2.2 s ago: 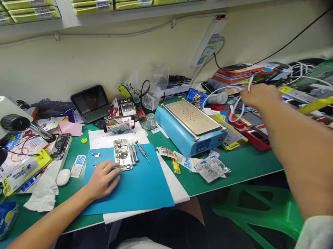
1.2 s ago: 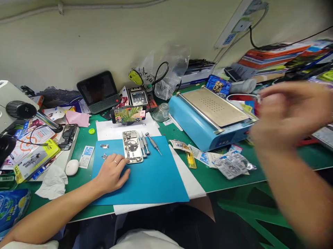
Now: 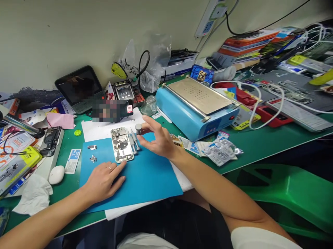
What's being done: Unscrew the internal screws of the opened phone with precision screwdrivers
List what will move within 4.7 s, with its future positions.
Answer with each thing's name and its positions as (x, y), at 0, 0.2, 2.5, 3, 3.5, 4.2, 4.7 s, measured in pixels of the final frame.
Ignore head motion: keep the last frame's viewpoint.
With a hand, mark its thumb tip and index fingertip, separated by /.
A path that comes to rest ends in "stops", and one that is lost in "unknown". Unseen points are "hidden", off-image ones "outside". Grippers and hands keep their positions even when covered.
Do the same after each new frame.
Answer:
dark grey precision screwdriver: (138, 131) (138, 134) hidden hidden (151, 137) (143, 136) (120, 149)
left hand: (124, 177)/(128, 162) (124, 177)/(128, 162) (126, 180)/(128, 163) (128, 180)/(129, 164) (127, 181)/(128, 165) (128, 180)/(127, 165) (129, 183)/(127, 165)
right hand: (138, 136)/(141, 117) (138, 140)/(142, 124) unknown

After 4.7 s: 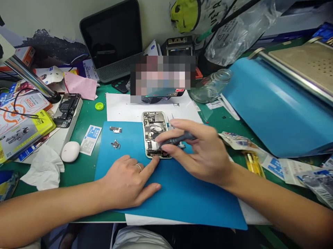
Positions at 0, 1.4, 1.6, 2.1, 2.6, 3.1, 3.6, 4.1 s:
dark grey precision screwdriver: (176, 140) (157, 142) (153, 144) (155, 143) (155, 144) (156, 143) (153, 141) (161, 139)
left hand: (162, 186)/(157, 160) (161, 187)/(156, 160) (160, 186)/(155, 162) (160, 184)/(154, 162) (159, 184)/(151, 170) (159, 183)/(150, 172) (162, 183)/(155, 161) (161, 187)/(151, 163)
right hand: (164, 148)/(169, 125) (154, 145)/(149, 125) (149, 149)/(144, 132) (154, 143)/(146, 132) (153, 146)/(144, 135) (150, 152)/(144, 150) (155, 146)/(145, 131) (160, 144)/(160, 117)

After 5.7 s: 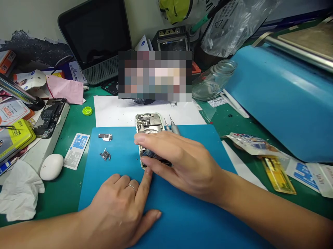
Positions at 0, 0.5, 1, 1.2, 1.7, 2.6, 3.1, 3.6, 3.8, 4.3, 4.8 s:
dark grey precision screwdriver: (149, 153) (150, 152) (157, 145) (146, 156) (146, 154) (147, 155) (149, 153) (145, 160) (145, 162) (164, 149) (167, 148)
left hand: (161, 210)/(149, 179) (162, 210)/(150, 176) (162, 214)/(154, 174) (161, 213)/(153, 177) (161, 214)/(157, 182) (161, 214)/(157, 182) (162, 216)/(158, 181) (162, 213)/(156, 187) (161, 214)/(157, 185) (162, 215)/(159, 180) (160, 215)/(161, 185)
right hand: (145, 157)/(131, 141) (149, 158)/(136, 141) (153, 151)/(149, 130) (146, 164)/(141, 142) (142, 163)/(139, 144) (140, 162)/(136, 152) (142, 161)/(141, 146) (146, 167)/(141, 158) (147, 168)/(142, 162) (156, 152)/(156, 151) (157, 153)/(157, 132)

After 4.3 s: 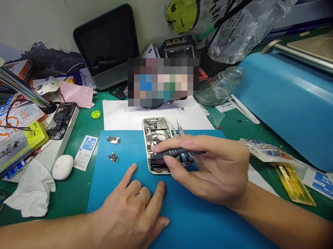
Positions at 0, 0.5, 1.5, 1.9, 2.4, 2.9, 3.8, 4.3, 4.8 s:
dark grey precision screwdriver: (174, 152) (178, 152) (173, 156) (172, 157) (178, 154) (180, 153) (213, 124) (199, 137) (196, 141)
right hand: (166, 155)/(168, 154) (167, 156)/(170, 136) (165, 161)/(162, 144) (164, 160)/(157, 145) (167, 157)/(166, 136) (166, 157)/(165, 138) (206, 122)/(191, 126) (204, 131)/(191, 134) (201, 134)/(194, 139)

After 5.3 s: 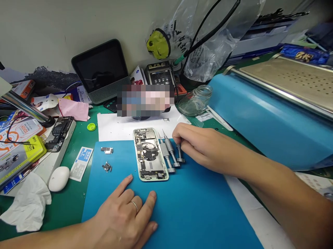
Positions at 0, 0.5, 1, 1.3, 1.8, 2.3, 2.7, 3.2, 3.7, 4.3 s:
silver precision screwdriver: (170, 147) (170, 147) (170, 147) (170, 147) (170, 147) (169, 147) (169, 147) (170, 148) (172, 145) (196, 129)
left hand: (158, 223)/(159, 195) (150, 222)/(156, 195) (157, 220)/(157, 195) (157, 221)/(157, 194) stops

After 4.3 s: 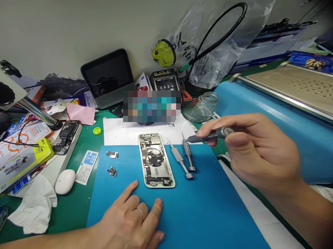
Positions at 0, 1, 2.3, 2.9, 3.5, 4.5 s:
silver precision screwdriver: (206, 136) (189, 142) stops
right hand: (225, 134)/(210, 130) (192, 140)/(184, 135) (185, 146)/(185, 121) (184, 148)/(183, 123) stops

